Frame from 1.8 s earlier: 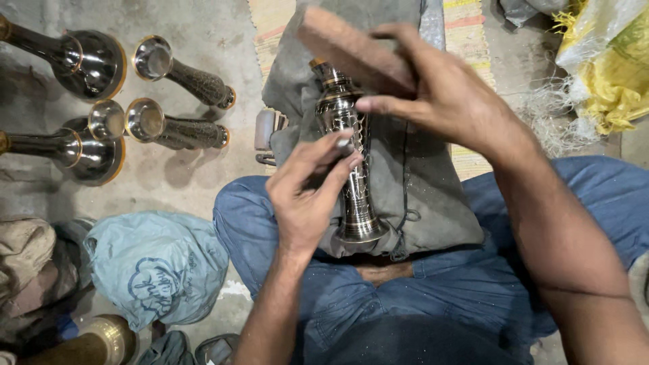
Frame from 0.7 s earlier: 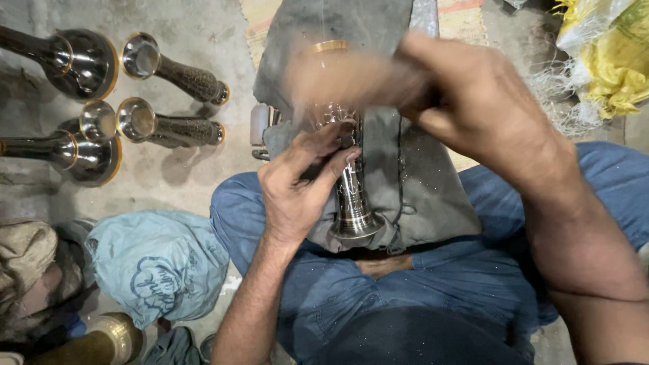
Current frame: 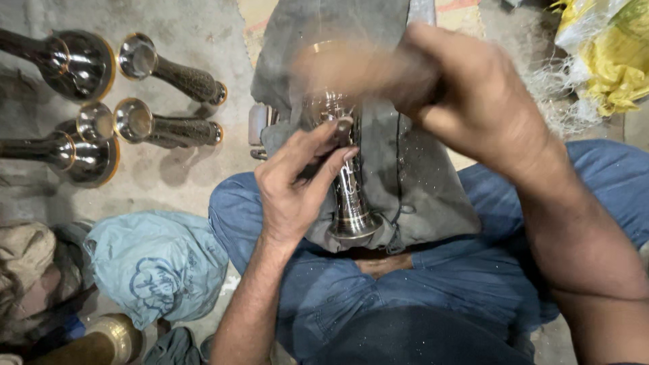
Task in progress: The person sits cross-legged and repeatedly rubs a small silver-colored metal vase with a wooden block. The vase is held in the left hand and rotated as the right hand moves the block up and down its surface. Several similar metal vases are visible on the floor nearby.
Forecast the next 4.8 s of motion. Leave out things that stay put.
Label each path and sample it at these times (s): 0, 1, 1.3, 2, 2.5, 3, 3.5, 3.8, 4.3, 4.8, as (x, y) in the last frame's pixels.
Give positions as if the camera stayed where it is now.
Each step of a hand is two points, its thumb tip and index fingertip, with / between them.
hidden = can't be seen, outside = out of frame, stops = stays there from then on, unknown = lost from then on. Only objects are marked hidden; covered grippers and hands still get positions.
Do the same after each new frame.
wooden block mallet: (377, 73) (429, 40) (422, 41) (387, 53) (367, 87) (380, 94) (373, 85) (371, 105) (338, 55) (377, 92)
small metal chisel: (344, 131) (339, 131) (339, 132) (337, 132) (337, 135) (336, 136) (335, 137) (324, 138) (305, 138) (315, 135)
left hand: (346, 156)/(331, 126) (343, 154)/(333, 122) (343, 153)/(332, 124) (338, 154)/(331, 123) (339, 153)/(331, 129) (340, 152)/(336, 137) (334, 156)/(334, 128) (331, 157)/(331, 143) (316, 149)/(296, 123) (340, 151)/(327, 132)
right hand: (396, 103)/(397, 64) (393, 82)/(403, 62) (413, 88)/(402, 64) (408, 101)/(404, 60) (404, 99)/(405, 65) (411, 90)/(406, 60) (402, 100)/(410, 63) (397, 111)/(399, 68) (344, 122)/(334, 35) (416, 98)/(409, 58)

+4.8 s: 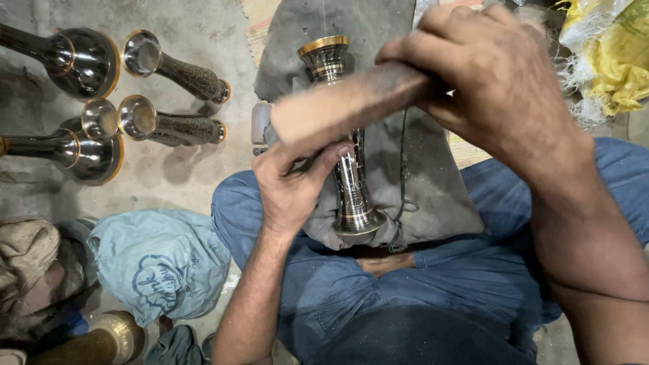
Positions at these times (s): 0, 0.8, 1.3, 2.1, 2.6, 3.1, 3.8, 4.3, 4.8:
wooden block mallet: (380, 89) (394, 54) (389, 35) (387, 60) (385, 52) (380, 93) (353, 106) (334, 55) (384, 77)
small metal chisel: (318, 132) (334, 127) (336, 127) (336, 127) (334, 126) hidden hidden (323, 146) hidden
left hand: (343, 149)/(331, 129) (339, 148)/(329, 120) (343, 149)/(333, 118) (341, 149)/(330, 119) (337, 147)/(329, 120) (337, 147)/(333, 131) (325, 153)/(319, 141) (331, 154)/(310, 128) (343, 151)/(327, 133)
right hand: (419, 96)/(413, 56) (407, 91)/(412, 51) (408, 82)/(424, 57) (416, 78)/(424, 43) (418, 97)/(414, 58) (416, 93)/(420, 60) (370, 120)/(375, 66) (341, 128)/(344, 35) (411, 66)/(411, 38)

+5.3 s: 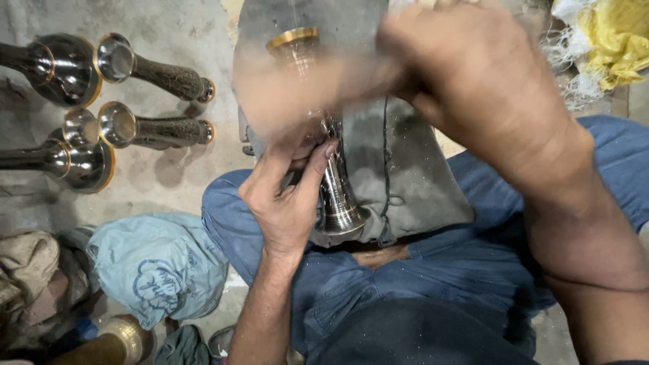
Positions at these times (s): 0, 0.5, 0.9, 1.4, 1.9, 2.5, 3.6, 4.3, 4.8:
wooden block mallet: (355, 79) (365, 87) (342, 41) (344, 75) (344, 73) (364, 84) (351, 64) (308, 45) (338, 40)
small metal chisel: hidden hidden (315, 131) (319, 134) (317, 128) hidden (327, 131) (303, 150) (320, 152)
left hand: (326, 149)/(307, 128) (330, 150)/(313, 140) (323, 152)/(304, 132) (331, 150)/(311, 137) (330, 148)/(307, 120) (334, 143)/(315, 132) (339, 150)/(318, 123) (321, 155)/(295, 135) (334, 153)/(314, 137)
right hand: (393, 84)/(398, 48) (389, 83)/(391, 45) (393, 63)/(387, 28) (402, 86)/(399, 53) (382, 79)/(374, 32) (388, 76)/(390, 36) (400, 85)/(396, 51) (321, 118)/(315, 8) (371, 76)/(375, 17)

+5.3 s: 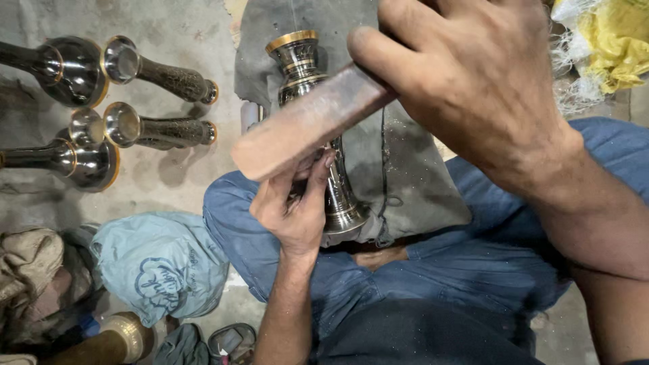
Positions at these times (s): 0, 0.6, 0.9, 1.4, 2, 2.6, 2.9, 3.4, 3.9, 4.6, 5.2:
wooden block mallet: (345, 97) (372, 104) (355, 95) (348, 89) (362, 109) (351, 108) (360, 102) (362, 92) (326, 54) (365, 26) (403, 19)
small metal chisel: hidden hidden hidden (314, 147) hidden hidden hidden hidden (330, 114) (319, 116) (317, 116)
left hand: (327, 158)/(304, 146) (326, 159)/(305, 153) (326, 156)/(306, 146) (328, 155)/(305, 138) (329, 158)/(309, 148) (330, 157)/(310, 146) (332, 158)/(311, 142) (292, 153)/(274, 135) (338, 137)/(320, 107) (327, 135)/(310, 106) (325, 135)/(310, 101)
right hand: (379, 51)/(383, 44) (398, 81)/(412, 67) (395, 96)/(407, 63) (401, 93)/(407, 72) (386, 86)/(393, 65) (395, 80)/(398, 65) (398, 94)/(399, 70) (400, 82)/(393, 54) (348, 53)/(350, 22) (369, 55)/(384, 10) (371, 59)/(386, 38)

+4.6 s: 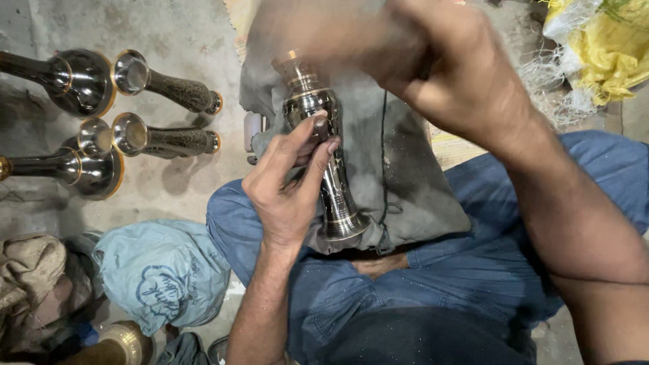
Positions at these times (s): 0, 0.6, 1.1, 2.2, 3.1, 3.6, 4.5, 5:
wooden block mallet: (365, 43) (401, 36) (386, 42) (326, 50) (353, 80) (350, 56) (310, 69) (312, 59)
small metal chisel: (320, 127) (319, 126) (320, 126) (316, 117) (306, 117) (300, 117) (302, 128) (303, 133)
left hand: (328, 145)/(312, 117) (327, 145)/(312, 113) (328, 146)/(311, 117) (329, 141)/(311, 113) (321, 141)/(308, 120) (313, 135)/(295, 108) (282, 134)/(267, 118) (314, 144)/(290, 118)
right hand: (369, 70)/(383, 29) (371, 73)/(385, 54) (365, 79)/(378, 51) (348, 95)/(352, 38) (386, 83)/(387, 49) (402, 70)/(404, 48) (333, 112)/(337, 43) (327, 116)/(321, 43)

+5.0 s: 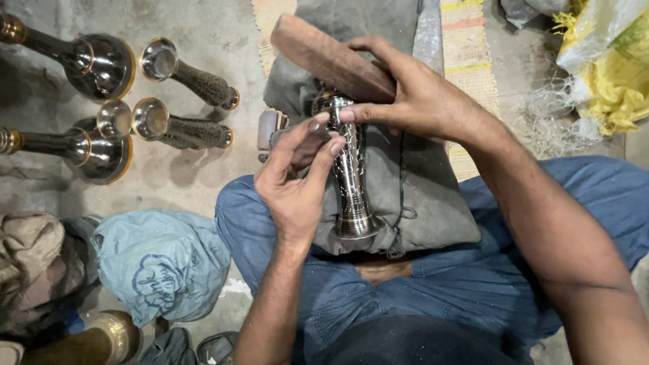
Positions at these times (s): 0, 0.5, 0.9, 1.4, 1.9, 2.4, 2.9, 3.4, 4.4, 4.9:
wooden block mallet: (340, 63) (385, 58) (384, 52) (379, 63) (395, 46) (375, 51) (381, 37) (371, 85) (362, 85) (343, 59)
small metal chisel: (324, 133) (342, 120) (342, 116) (346, 115) (343, 116) (341, 118) (338, 116) hidden hidden (291, 143)
left hand: (333, 144)/(314, 117) (350, 140)/(338, 114) (348, 138)/(334, 107) (348, 138)/(338, 106) (346, 142)/(336, 111) (346, 142)/(333, 113) (344, 138)/(329, 106) (348, 135)/(338, 115) (345, 140)/(334, 115) (298, 147)/(282, 126)
right hand: (349, 118)/(348, 49) (416, 61)/(434, 45) (408, 69)/(427, 41) (404, 82)/(416, 44) (398, 86)/(409, 47) (409, 93)/(417, 62) (413, 80)/(428, 63) (399, 78)/(412, 50) (398, 94)/(405, 70) (347, 127)/(350, 47)

